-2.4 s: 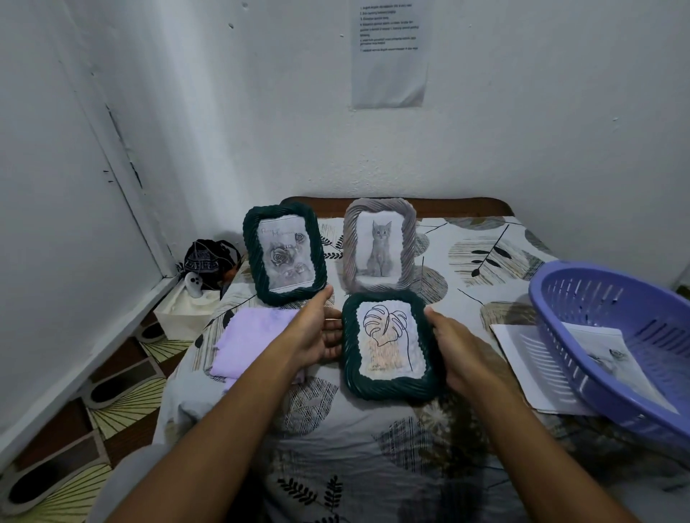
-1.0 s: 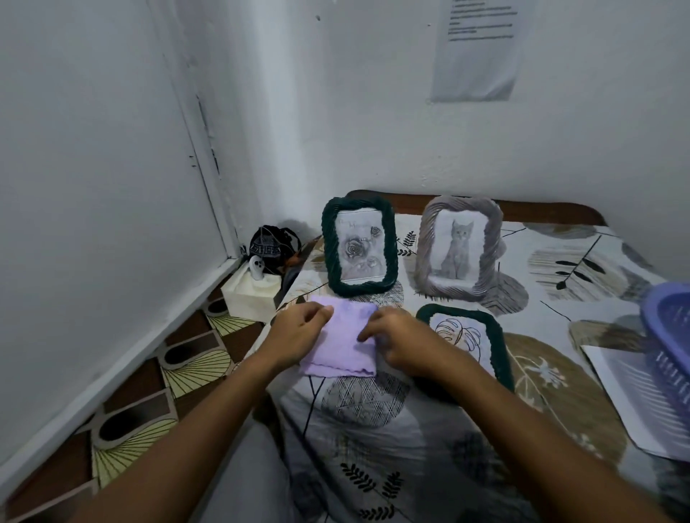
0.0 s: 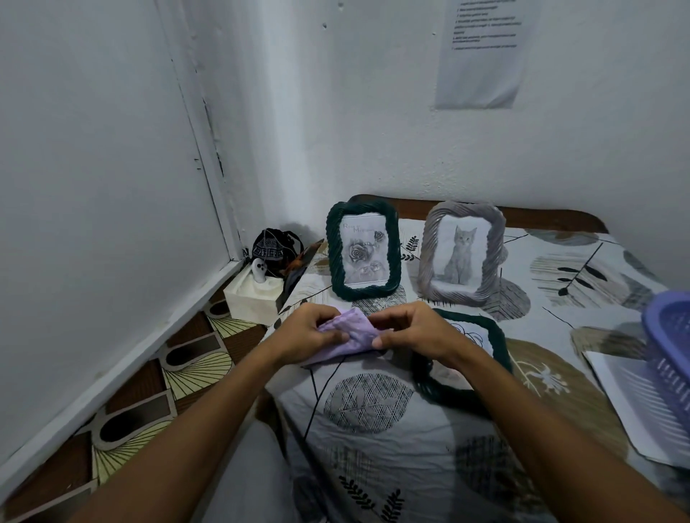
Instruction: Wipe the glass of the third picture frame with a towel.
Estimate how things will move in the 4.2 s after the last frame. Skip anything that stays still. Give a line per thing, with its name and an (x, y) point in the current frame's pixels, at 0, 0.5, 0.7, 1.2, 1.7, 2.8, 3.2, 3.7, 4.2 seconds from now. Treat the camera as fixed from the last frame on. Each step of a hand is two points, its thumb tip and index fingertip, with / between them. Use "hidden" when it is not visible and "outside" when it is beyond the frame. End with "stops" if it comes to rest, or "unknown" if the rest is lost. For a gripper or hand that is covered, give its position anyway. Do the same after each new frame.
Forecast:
purple towel: (350, 334) (368, 353) (407, 349) (548, 306) (482, 326) (463, 328) (458, 338) (464, 335) (473, 339)
left hand: (348, 336)/(344, 336) (384, 304)/(384, 305) (433, 306)/(435, 307) (442, 323)/(438, 311) (443, 405)/(433, 340) stops
right hand: (372, 348)/(364, 320) (403, 313)/(363, 315) (449, 295)/(399, 300) (574, 278)/(562, 281) (479, 310)/(482, 317) (468, 345)/(446, 332) (472, 338)/(454, 327) (462, 351)/(460, 328) (464, 366)/(449, 338)

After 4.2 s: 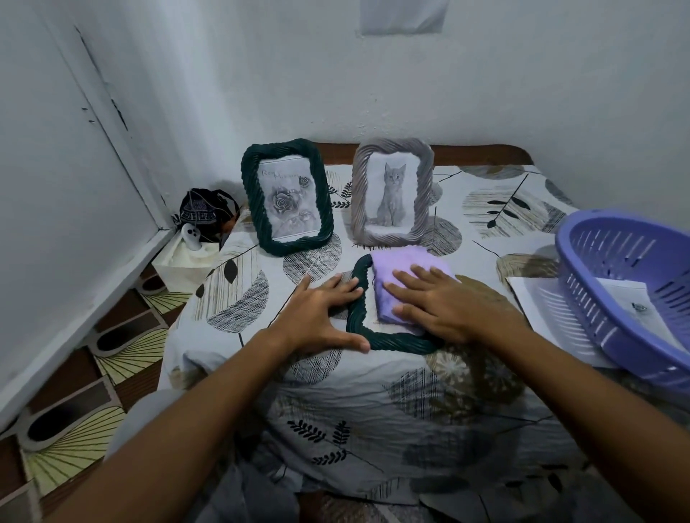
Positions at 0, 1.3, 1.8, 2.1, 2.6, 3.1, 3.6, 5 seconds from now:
purple towel: (404, 278) (425, 280) (424, 276) (432, 284) (440, 276) (431, 273) (431, 274) (428, 289)
right hand: (395, 306)/(384, 280) (378, 315)/(386, 275) (385, 309)/(384, 272) (382, 329)/(383, 286) (376, 289)/(392, 257) (361, 287)/(378, 253) (368, 291)/(381, 259) (370, 318)/(365, 285)

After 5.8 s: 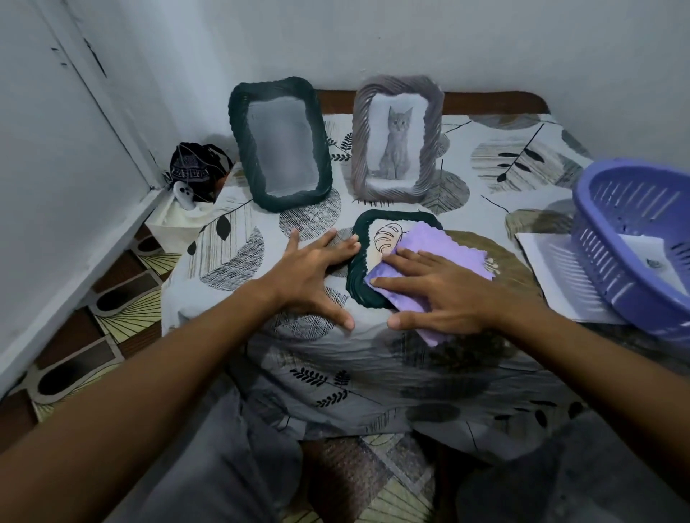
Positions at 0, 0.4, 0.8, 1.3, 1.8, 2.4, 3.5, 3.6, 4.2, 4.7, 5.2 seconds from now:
purple towel: (433, 265) (431, 266) (438, 267) (450, 269) (446, 269) (481, 268) (492, 259) (491, 245) (489, 242) (463, 229) (461, 228)
left hand: (357, 329)/(362, 238) (359, 329)/(363, 238) (364, 320)/(363, 240) (371, 305)/(363, 239) (371, 306)/(364, 238) (374, 306)/(365, 238) (381, 306)/(365, 238) stops
right hand: (390, 317)/(368, 272) (379, 317)/(359, 273) (388, 312)/(370, 281) (400, 306)/(388, 288) (388, 316)/(378, 287) (425, 310)/(416, 287) (411, 274)/(420, 252) (406, 251)/(421, 235) (402, 249)/(418, 232) (371, 236)/(392, 228) (371, 232)/(386, 224)

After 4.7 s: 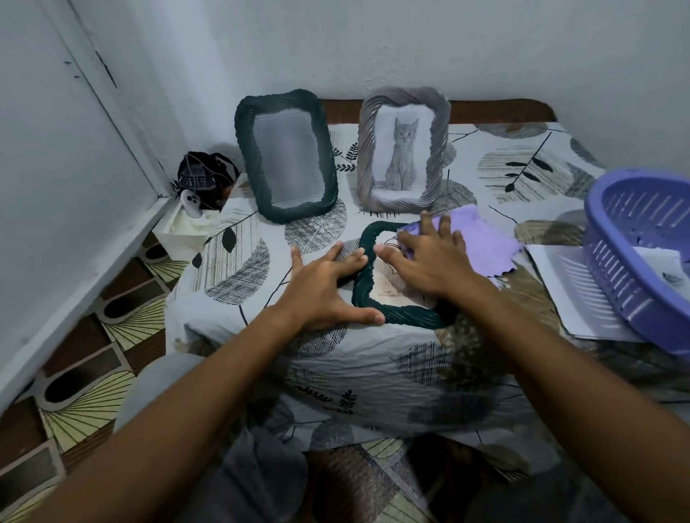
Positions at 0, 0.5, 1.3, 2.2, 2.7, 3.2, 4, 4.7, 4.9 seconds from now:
purple towel: (470, 240) (468, 239) (443, 241) (442, 265) (467, 258) (450, 266) (461, 246) (467, 271) (474, 276)
right hand: (376, 247)/(397, 238) (376, 243)/(392, 235) (368, 275)/(372, 248) (393, 309)/(377, 280) (419, 284)/(402, 264) (408, 305)/(393, 287) (399, 271)/(393, 249) (427, 303)/(409, 286) (431, 283)/(410, 265)

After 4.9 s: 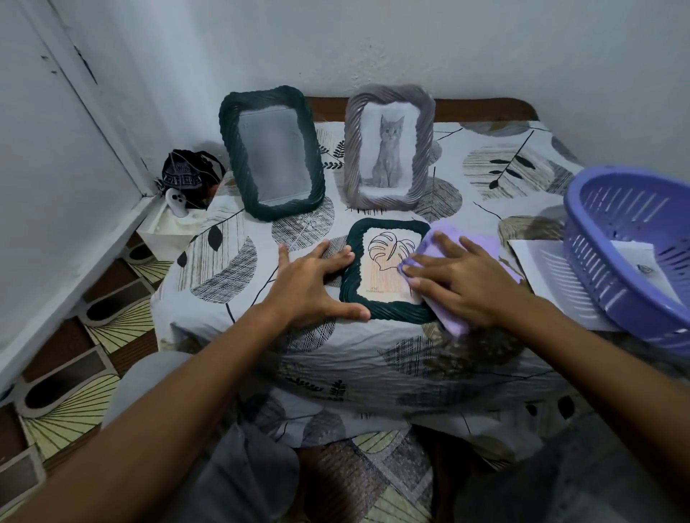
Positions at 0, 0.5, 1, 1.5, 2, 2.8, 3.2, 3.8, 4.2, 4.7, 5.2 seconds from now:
purple towel: (458, 270) (464, 275) (462, 250) (435, 279) (429, 245) (421, 275) (458, 259) (425, 250) (424, 239) (425, 234) (454, 264)
left hand: (373, 316)/(357, 248) (373, 316)/(357, 248) (374, 317)/(356, 246) (368, 324)/(355, 247) (361, 322)/(356, 249) (361, 319)/(355, 249) (362, 320)/(355, 249) (362, 322)/(354, 249) (359, 316)/(353, 248) stops
right hand: (416, 278)/(397, 261) (407, 305)/(395, 274) (391, 266)/(396, 238) (361, 313)/(360, 276) (354, 256)/(364, 238) (366, 310)/(351, 281) (394, 268)/(392, 241) (362, 282)/(360, 247) (349, 259)/(362, 230) (353, 250)/(366, 219) (396, 290)/(391, 253)

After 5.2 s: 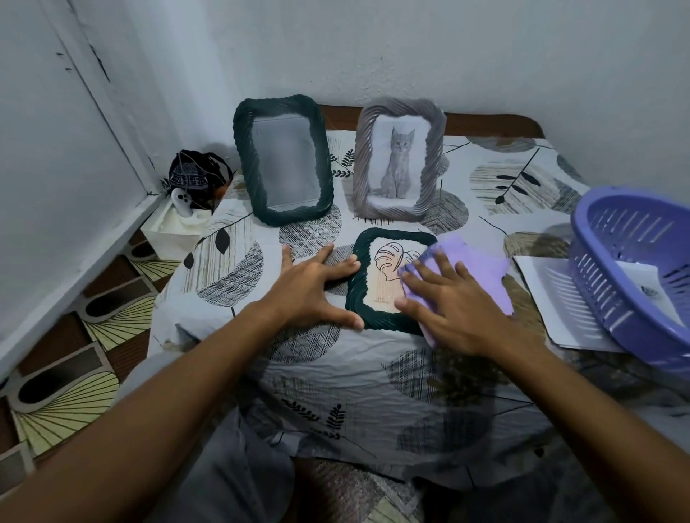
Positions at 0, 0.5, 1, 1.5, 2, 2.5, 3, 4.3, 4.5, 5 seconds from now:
purple towel: (461, 277) (452, 253) (439, 267) (457, 267) (461, 291) (437, 247) (454, 294) (483, 273) (487, 292) (434, 257)
right hand: (403, 300)/(398, 263) (401, 251)/(391, 238) (397, 286)/(378, 266) (412, 277)/(396, 255) (428, 297)/(407, 286) (371, 259)/(375, 237) (407, 320)/(389, 300) (413, 273)/(413, 258) (424, 310)/(414, 272) (357, 266)/(370, 238)

